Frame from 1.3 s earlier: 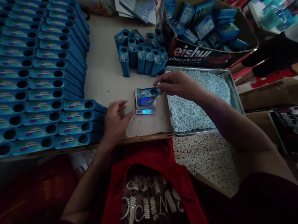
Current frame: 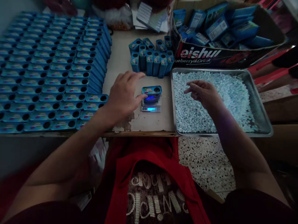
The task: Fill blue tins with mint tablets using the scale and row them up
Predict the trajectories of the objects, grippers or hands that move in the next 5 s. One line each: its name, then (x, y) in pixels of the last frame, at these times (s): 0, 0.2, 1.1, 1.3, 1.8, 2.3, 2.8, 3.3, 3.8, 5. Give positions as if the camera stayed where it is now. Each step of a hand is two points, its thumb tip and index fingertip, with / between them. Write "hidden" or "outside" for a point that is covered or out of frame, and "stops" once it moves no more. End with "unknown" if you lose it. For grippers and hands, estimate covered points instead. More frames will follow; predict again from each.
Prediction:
blue mint tin: (151, 95) (155, 94) (161, 82) (159, 83) (162, 82) (132, 76) (104, 92) (107, 94) stops
blue mint tin: (135, 62) (135, 62) (135, 62) (135, 62) (135, 62) (135, 62) (135, 62) (134, 69) (153, 93) (153, 93)
left hand: (147, 97)/(145, 78) (154, 99)/(158, 81) (153, 84)/(166, 78) (153, 83)/(163, 78) (153, 83)/(162, 77) (135, 82)/(135, 70) (112, 95)/(118, 88) (117, 97)/(120, 89) (116, 96)/(120, 88) (116, 97)/(118, 87)
right hand: (188, 85)/(188, 86) (188, 86)/(191, 87) (172, 66)/(165, 79) (169, 74)/(166, 78) (165, 86)/(164, 80) (181, 83)/(183, 79) (152, 63)/(146, 61) (140, 68)/(141, 69) (166, 87)/(167, 87) unknown

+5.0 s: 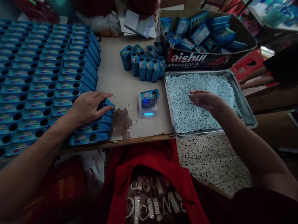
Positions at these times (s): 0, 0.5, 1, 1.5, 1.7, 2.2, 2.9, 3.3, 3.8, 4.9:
blue mint tin: (149, 98) (149, 98) (149, 98) (149, 98) (149, 98) (149, 98) (149, 98) (151, 97) (106, 92) (98, 94)
blue mint tin: (126, 57) (126, 57) (126, 57) (126, 57) (126, 57) (126, 57) (126, 57) (126, 57) (126, 57) (111, 52)
left hand: (112, 105)/(112, 95) (112, 105)/(113, 94) (112, 104)/(112, 94) (113, 106)/(114, 94) (112, 105)/(114, 94) (112, 105)/(114, 94) (110, 104)/(110, 92) (151, 102)/(154, 85) (110, 93)/(111, 88) (111, 57)/(104, 44)

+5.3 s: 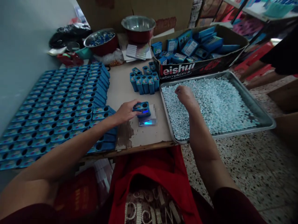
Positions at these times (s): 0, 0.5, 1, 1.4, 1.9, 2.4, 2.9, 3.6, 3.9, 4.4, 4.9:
left hand: (142, 113)/(143, 105) (117, 113)/(119, 101) (111, 134)/(118, 126) (126, 136)/(129, 124) (135, 139)/(136, 130) (135, 140)/(137, 131) (134, 138)/(135, 133) stops
right hand: (178, 93)/(174, 94) (168, 97)/(168, 93) (175, 112)/(176, 111) (178, 103)/(183, 103) (145, 107)/(147, 104) (145, 109)/(144, 105) (161, 114)/(165, 114) (164, 129)/(162, 128) (154, 100)/(153, 100) (147, 103)/(145, 103) (170, 102)/(169, 98)

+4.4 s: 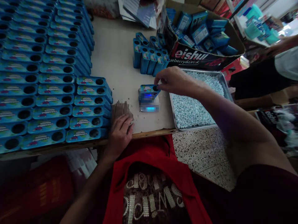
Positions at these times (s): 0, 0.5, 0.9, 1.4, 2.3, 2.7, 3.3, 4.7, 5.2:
right hand: (158, 86)/(156, 85) (178, 90)/(179, 86) (162, 79)/(164, 77) (153, 88)/(155, 85) (169, 112)/(167, 114) (169, 110)/(168, 114) (167, 105)/(165, 106) (177, 107)/(175, 102) (181, 100)/(187, 98)

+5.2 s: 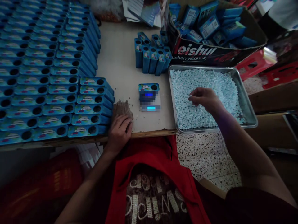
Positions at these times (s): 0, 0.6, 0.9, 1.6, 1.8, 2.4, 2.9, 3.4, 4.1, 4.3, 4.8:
blue mint tin: (149, 91) (149, 91) (149, 91) (149, 91) (149, 91) (152, 91) (98, 67) (94, 68) (88, 70) (88, 70) hidden
blue mint tin: (139, 54) (139, 54) (139, 54) (139, 54) (139, 54) (139, 54) (139, 54) (139, 53) (144, 84) (149, 89) (151, 88)
left hand: (131, 122)/(133, 120) (131, 123)/(133, 120) (131, 123)/(134, 120) (131, 123)/(133, 120) (132, 125)/(136, 122) (149, 93)/(155, 84) (102, 68)/(104, 61) (114, 86)/(114, 73) (111, 89)/(118, 81) (111, 88)/(117, 79) (113, 86)/(117, 76)
right hand: (184, 99)/(190, 98) (155, 85)/(156, 84) (156, 89)/(151, 82) (180, 99)/(185, 97) (178, 97)/(182, 95) (179, 82)/(181, 82) (146, 56)/(146, 48) (138, 62)/(141, 49) (133, 84)/(150, 80) (139, 88)/(156, 88) (177, 90)/(177, 86)

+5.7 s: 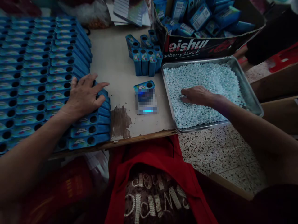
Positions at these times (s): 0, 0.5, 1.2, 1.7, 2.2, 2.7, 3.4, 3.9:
blue mint tin: (144, 91) (144, 91) (144, 91) (144, 91) (144, 91) (144, 91) (148, 89) (95, 72)
left hand: (105, 92)/(106, 84) (104, 92)/(106, 84) (105, 93)/(109, 85) (106, 92)/(109, 86) (105, 92)/(109, 86) (105, 92)/(109, 87) (148, 92)/(149, 85) (98, 74)/(100, 66)
right hand: (181, 97)/(184, 97) (184, 93)/(189, 92) (149, 85)/(148, 86) (150, 87)/(146, 85) (152, 82)/(148, 84) (152, 82)/(150, 83) (168, 74)/(171, 70) (143, 68)/(139, 56)

